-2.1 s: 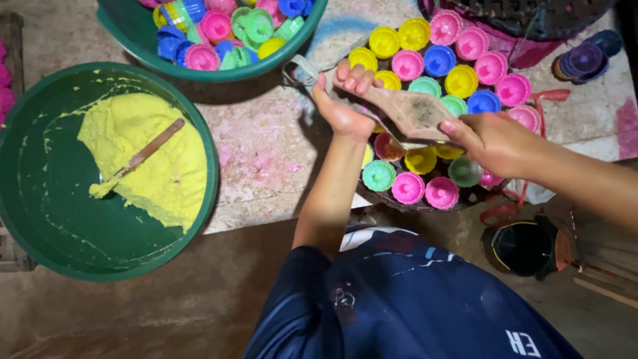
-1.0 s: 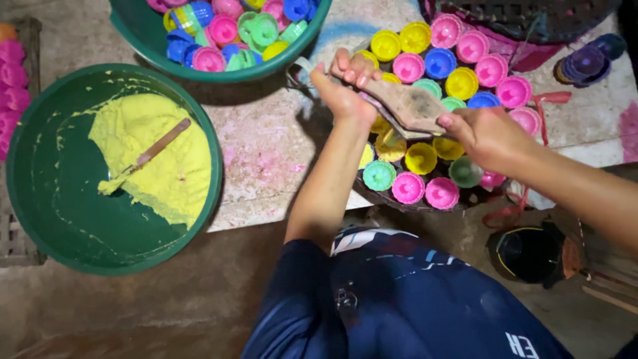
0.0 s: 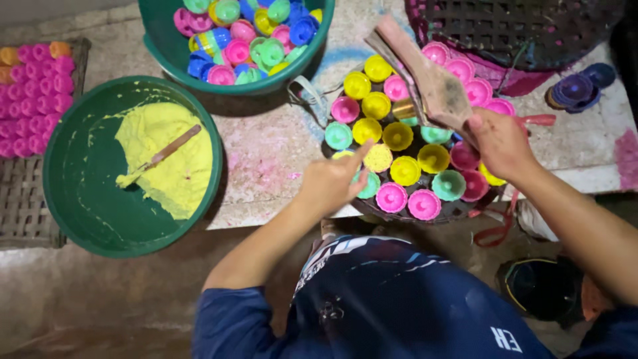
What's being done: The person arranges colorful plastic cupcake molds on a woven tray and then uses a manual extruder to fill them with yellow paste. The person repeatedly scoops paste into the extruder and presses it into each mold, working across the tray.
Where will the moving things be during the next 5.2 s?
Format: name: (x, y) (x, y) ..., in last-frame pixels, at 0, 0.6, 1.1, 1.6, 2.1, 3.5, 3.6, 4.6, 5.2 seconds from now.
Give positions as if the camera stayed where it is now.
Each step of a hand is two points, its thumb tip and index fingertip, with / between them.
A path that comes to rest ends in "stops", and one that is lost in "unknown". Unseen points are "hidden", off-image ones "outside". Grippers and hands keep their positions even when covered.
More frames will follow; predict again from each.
wooden hand extruder with brass tube: (437, 95) (348, 313) (168, 277) (57, 181) (45, 190) (113, 173) (64, 171) (101, 154) (88, 170)
wooden spatula: (164, 153) (164, 153) (164, 153) (150, 134) hidden (89, 174) (87, 154) (149, 149) (64, 163)
left hand: (368, 171)/(369, 136) (344, 321)/(374, 290) (139, 281)/(164, 266) (91, 203)/(86, 191) (88, 196)/(39, 191) (139, 183)/(101, 155) (105, 176)/(60, 157) (110, 158)/(61, 134) (117, 176)/(82, 147)
right hand: (466, 117)/(461, 130) (401, 323)/(380, 252) (229, 244)/(219, 219) (162, 123)/(158, 119) (139, 135)/(149, 135) (117, 174)/(90, 168) (129, 150)/(112, 138) (166, 137)/(161, 137) (111, 140)/(97, 141)

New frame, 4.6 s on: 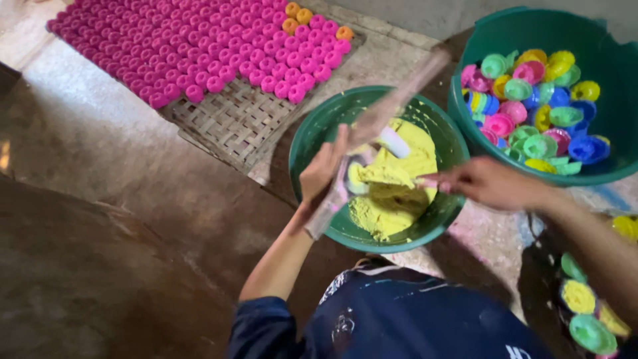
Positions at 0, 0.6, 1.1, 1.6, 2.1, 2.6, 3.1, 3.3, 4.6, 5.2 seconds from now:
wooden hand extruder with brass tube: (357, 160) (344, 168) (357, 178) (326, 143) (313, 121) (452, 203) (543, 297) (603, 303) outside outside
wooden spatula: (404, 179) (393, 179) (370, 196) (365, 194) (370, 188) (369, 169) stops
left hand: (360, 166)/(340, 129) (366, 187)/(350, 148) (365, 200)/(364, 157) (338, 160)/(332, 143) (329, 149)/(300, 117) (409, 248)/(430, 226) (556, 317)/(560, 282) (621, 342)/(631, 303) (560, 293)/(564, 286) (635, 193)/outside
right hand: (436, 183)/(418, 175) (462, 189)/(435, 178) (407, 198)/(402, 190) (381, 205)/(370, 181) (394, 207)/(382, 185) (528, 176)/(510, 118) (588, 344)/(617, 324) outside outside outside

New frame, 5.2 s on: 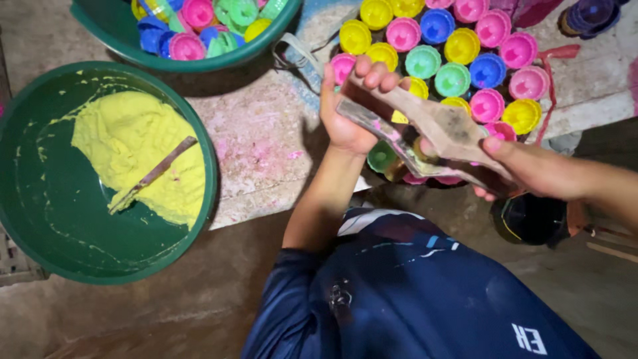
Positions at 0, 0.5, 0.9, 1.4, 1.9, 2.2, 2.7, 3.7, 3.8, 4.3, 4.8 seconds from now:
wooden hand extruder with brass tube: (431, 135) (418, 128) (417, 132) (409, 125) (389, 119) (380, 132) (381, 129) (400, 110) (398, 111) (398, 105) (445, 103)
left hand: (324, 65)/(358, 75) (313, 66)/(343, 82) (314, 67)/(347, 81) (306, 58)/(338, 74) (272, 55)/(315, 68) (308, 119)/(322, 103) (281, 104)/(315, 64) (327, 47)/(336, 65) (328, 49)/(336, 67) (358, 97)/(347, 62) (363, 159)/(367, 113)
right hand: (485, 138)/(466, 174) (460, 143)/(458, 165) (460, 146)/(461, 173) (450, 138)/(455, 168) (431, 130)/(430, 152) (422, 151)/(415, 155) (433, 137)/(422, 170) (431, 123)/(432, 130) (437, 123)/(435, 130) (443, 123)/(451, 133) (484, 140)/(461, 148)

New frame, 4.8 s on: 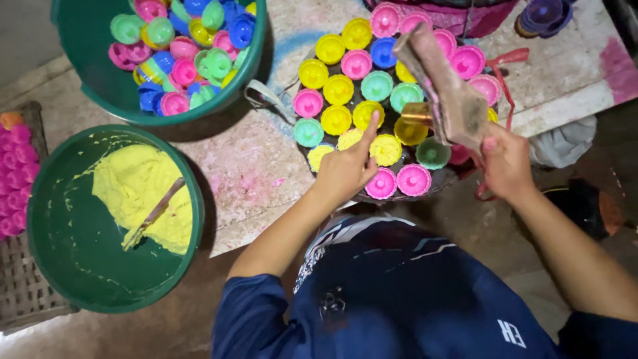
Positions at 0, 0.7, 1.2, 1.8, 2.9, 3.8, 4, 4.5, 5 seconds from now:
wooden hand extruder with brass tube: (451, 105) (494, 129) (499, 129) (498, 125) (488, 116) (464, 100) (379, 103) (149, 249) outside
left hand: (372, 163)/(372, 119) (365, 178)/(365, 171) (372, 182)/(375, 177) (370, 179)/(374, 174) (365, 170)/(361, 166) (84, 297)/(106, 266) (88, 302)/(107, 257) (105, 321)/(10, 305) (143, 345)/(154, 319)
right hand: (490, 139)/(473, 148) (514, 185)/(476, 173) (521, 181)/(485, 172) (521, 178)/(485, 173) (511, 168)/(477, 166) (496, 137)/(453, 139) (415, 131)/(387, 146) (190, 263)/(189, 232) outside/(133, 323)

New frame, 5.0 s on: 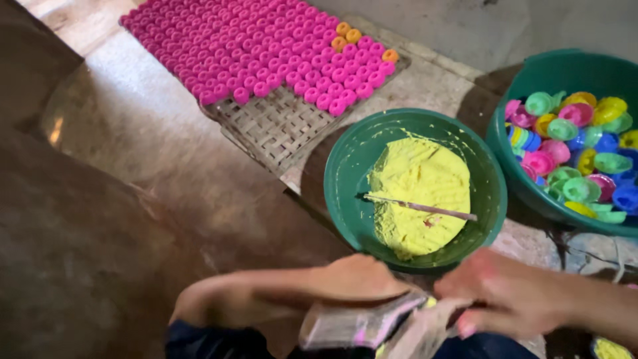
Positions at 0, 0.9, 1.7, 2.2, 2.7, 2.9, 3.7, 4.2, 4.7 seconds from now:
wooden hand extruder with brass tube: (394, 324) (338, 167) (341, 174) (344, 164) (394, 190) (400, 189) (380, 168) (398, 187) (398, 186)
wooden spatula: (421, 207) (400, 186) (403, 178) (419, 224) (456, 197) (419, 201) (435, 192) (420, 198) (417, 200)
left hand: (405, 310)/(429, 303) (351, 195)/(344, 177) (359, 193)/(355, 180) (362, 187)/(356, 171) (403, 215)/(399, 165) (415, 219)/(414, 180) (387, 201)/(382, 177) (400, 202)/(396, 167) (413, 209)/(417, 179)
right hand: (455, 331)/(463, 304) (419, 197)/(419, 184) (420, 192)/(421, 189) (449, 242)/(427, 233) (501, 201)/(494, 196) (451, 202)/(446, 192) (490, 218)/(477, 206) (445, 210)/(436, 198) (439, 207)/(439, 200)

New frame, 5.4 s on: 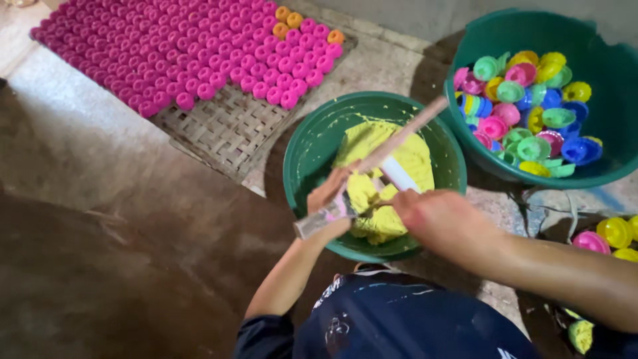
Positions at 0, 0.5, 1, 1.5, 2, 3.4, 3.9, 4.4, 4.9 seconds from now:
wooden hand extruder with brass tube: (359, 184) (325, 142) (324, 131) (307, 125) (536, 260) outside outside outside outside
wooden spatula: (382, 203) (359, 196) (360, 193) (379, 179) (344, 150) stops
left hand: (361, 190)/(353, 159) (337, 153)/(315, 125) (345, 149)/(318, 111) (326, 161)/(326, 150) (492, 279)/(492, 253) (634, 181)/outside (637, 178)/outside outside (579, 274)/(608, 235)
right hand: (416, 217)/(409, 211) (385, 215)/(375, 187) (384, 210)/(378, 190) (402, 194)/(397, 170) outside/(637, 198) outside outside outside outside

